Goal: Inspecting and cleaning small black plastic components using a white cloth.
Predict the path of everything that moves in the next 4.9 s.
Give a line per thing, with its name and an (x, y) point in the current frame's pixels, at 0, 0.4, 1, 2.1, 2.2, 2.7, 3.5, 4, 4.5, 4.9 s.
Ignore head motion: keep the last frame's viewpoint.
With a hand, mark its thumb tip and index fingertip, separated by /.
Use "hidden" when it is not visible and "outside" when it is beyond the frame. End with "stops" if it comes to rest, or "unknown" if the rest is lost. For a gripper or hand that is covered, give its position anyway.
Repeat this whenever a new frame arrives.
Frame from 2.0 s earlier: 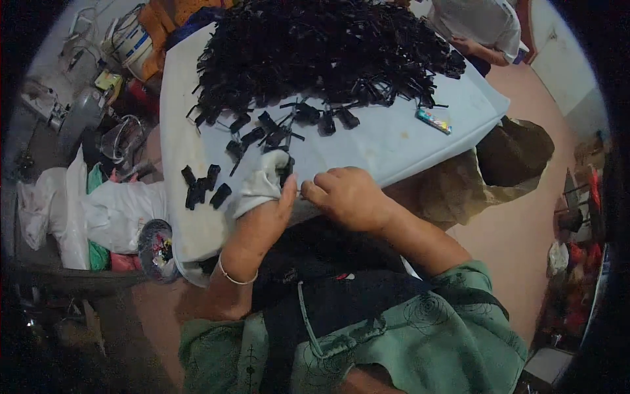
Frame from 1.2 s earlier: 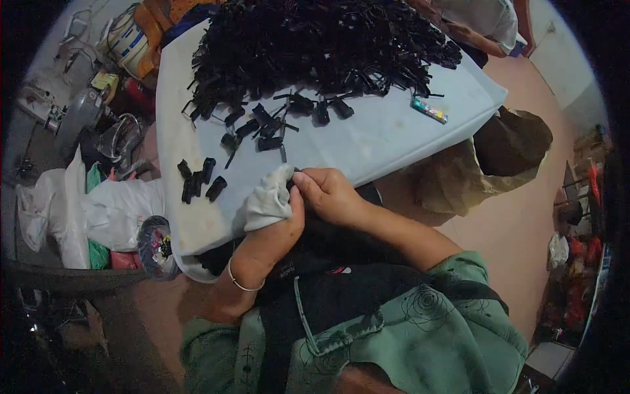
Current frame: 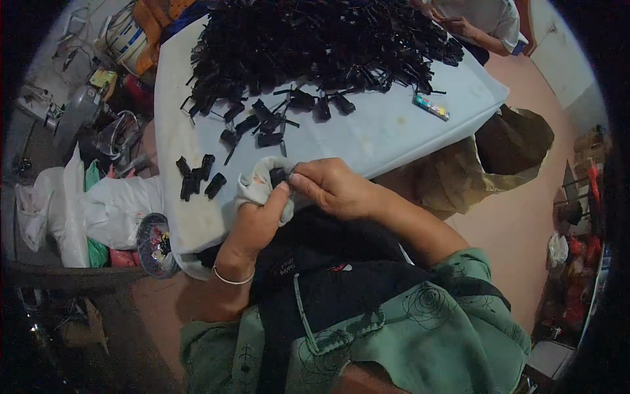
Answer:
black plastic part: (279, 176) (259, 181) (208, 162) stops
black plastic part: (270, 140) (270, 140) (266, 168) (249, 165) (248, 165) (268, 176) (241, 180) (225, 183) stops
black plastic part: (271, 124) (271, 124) (271, 124) (271, 124) (271, 124) (271, 124) (266, 148) (286, 172) (286, 172) (265, 166)
left hand: (284, 184)/(285, 170) (265, 188)/(259, 168) (266, 172)/(262, 161) (259, 174)/(257, 164) (252, 174)/(249, 165) (277, 184)/(277, 169) (263, 176)/(249, 159) (285, 175)/(283, 162) (290, 184)/(283, 165) (269, 171)/(268, 159)
right hand: (293, 180)/(302, 183) (269, 179)/(280, 188) (279, 181)/(288, 178) (286, 177)/(291, 176) (289, 180)/(291, 175) (282, 181)/(291, 185) (293, 150)/(302, 155) (285, 177)/(302, 172) (288, 172)/(299, 180) (296, 177)/(302, 173)

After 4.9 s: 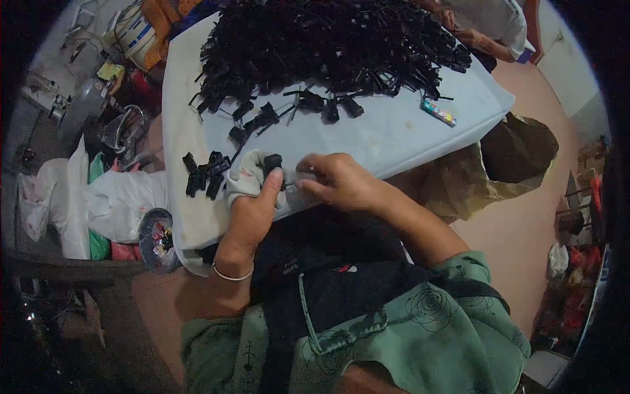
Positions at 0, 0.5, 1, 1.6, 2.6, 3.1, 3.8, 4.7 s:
black plastic part: (273, 165) (279, 171) (275, 177) (223, 168) (218, 166) stops
black plastic part: (270, 113) (270, 113) (270, 113) (279, 126) (294, 191) (295, 188) (290, 187) (275, 180)
left hand: (276, 170)/(275, 159) (278, 181)/(279, 167) (279, 190)/(274, 177) (225, 177)/(216, 156) (299, 199)/(298, 182) (302, 198)/(296, 180) (294, 196)/(296, 182) (309, 201)/(304, 190)
right hand: (303, 177)/(308, 174) (304, 181)/(305, 178) (282, 181)/(290, 188) (301, 134)/(302, 131) (296, 192)/(316, 190) (302, 182)/(309, 197) (307, 193)/(314, 196) (313, 192)/(323, 200)

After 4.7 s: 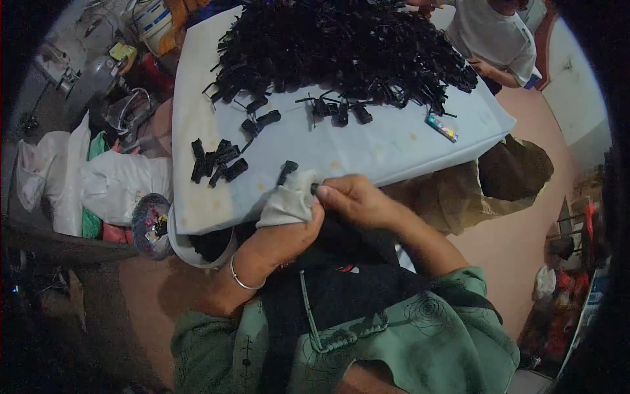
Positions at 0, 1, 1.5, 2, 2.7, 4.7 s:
black plastic part: hidden (323, 144) (330, 151) (324, 139) (307, 158) hidden
left hand: (315, 198)/(310, 187) (249, 168)/(248, 153) (293, 167)/(295, 157) (281, 172)/(280, 164) (305, 172)/(306, 160) (309, 190)/(316, 176)
right hand: (320, 189)/(328, 199) (339, 131)/(339, 119) (345, 160)/(343, 151) (321, 145)/(328, 132) (317, 179)/(317, 158) (325, 182)/(330, 182)

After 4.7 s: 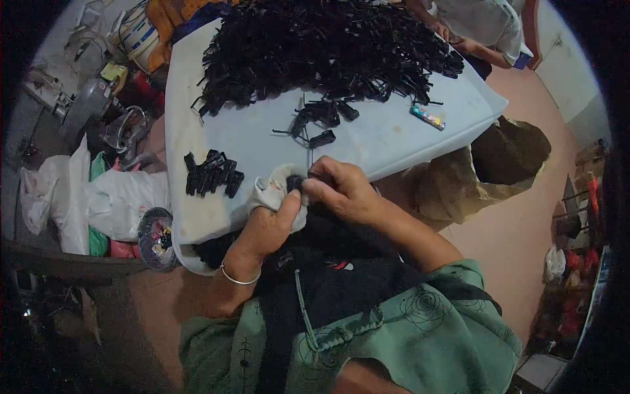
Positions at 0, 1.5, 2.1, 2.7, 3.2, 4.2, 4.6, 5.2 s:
black plastic part: (322, 140) (308, 165) (306, 177) (299, 175) (300, 179) (229, 163) hidden hidden
black plastic part: (299, 124) (299, 124) (299, 124) (299, 124) (299, 124) (296, 123) (286, 161) (300, 174)
left hand: (294, 193)/(300, 178) (309, 174)/(305, 160) (309, 186)/(306, 167) (302, 185)/(305, 171) (304, 187)/(308, 169) (234, 169)/(229, 144) (288, 166)/(285, 154) (300, 186)/(296, 169)
right hand: (307, 184)/(313, 182) (326, 199)/(321, 189) (310, 178)/(313, 188) (314, 182)/(314, 175) (310, 183)/(314, 184) (306, 148)/(312, 140) (307, 187)/(307, 178) (303, 175)/(309, 189)

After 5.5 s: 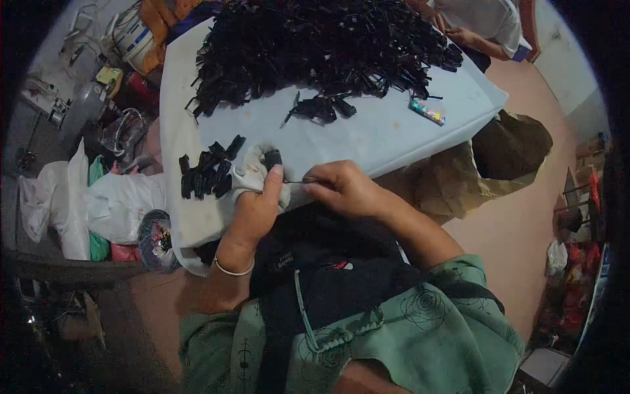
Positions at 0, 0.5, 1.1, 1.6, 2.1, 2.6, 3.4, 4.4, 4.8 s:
black plastic part: (273, 161) (290, 174) (221, 153) hidden hidden hidden hidden hidden hidden
black plastic part: hidden hidden (308, 107) (306, 158) (296, 166) (296, 167) (292, 177) hidden hidden
black plastic part: hidden hidden hidden (317, 131) (317, 131) (317, 131) (317, 131) (318, 151) (301, 163)
left hand: (275, 166)/(274, 154) (292, 183)/(295, 166) (221, 166)/(216, 143) (294, 169)/(295, 151) (294, 173)/(296, 159) (298, 177)/(293, 161) (295, 186)/(295, 169) (302, 170)/(301, 143) (301, 172)/(298, 160)
right hand: (310, 191)/(310, 186) (303, 179)/(311, 187) (310, 109)/(319, 97) (318, 165)/(308, 146) (299, 159)/(313, 161) (298, 170)/(303, 183) (306, 189)/(313, 190) (324, 156)/(323, 139) (307, 191)/(313, 179)

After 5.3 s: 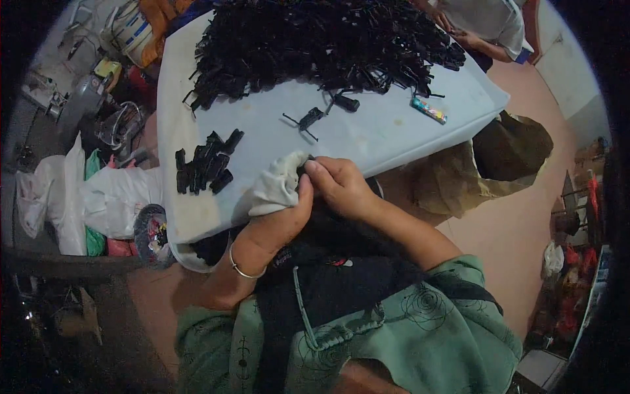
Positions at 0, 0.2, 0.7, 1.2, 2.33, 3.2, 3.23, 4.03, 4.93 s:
black plastic part: (305, 167) (292, 163) (295, 171) (292, 171) hidden hidden hidden hidden hidden
black plastic part: (310, 118) (310, 118) (310, 118) (310, 118) (296, 158) (281, 152) (280, 152) (298, 171) hidden
black plastic part: (346, 102) (346, 102) (346, 102) (346, 102) (346, 102) (346, 102) (346, 102) (346, 102) (302, 173)
left hand: (305, 178)/(302, 158) (299, 175)/(294, 160) (299, 177)/(299, 158) (297, 181)/(298, 166) (294, 167)/(288, 151) (285, 163)/(282, 146) (283, 162)/(280, 145) (298, 182)/(298, 163) (293, 167)/(304, 161)
right hand: (307, 170)/(310, 183) (309, 170)/(311, 180) (309, 173)/(315, 176) (302, 174)/(308, 191) (310, 184)/(314, 175) (309, 172)/(310, 170) (310, 173)/(310, 169) (302, 176)/(310, 182) (319, 179)/(311, 161)

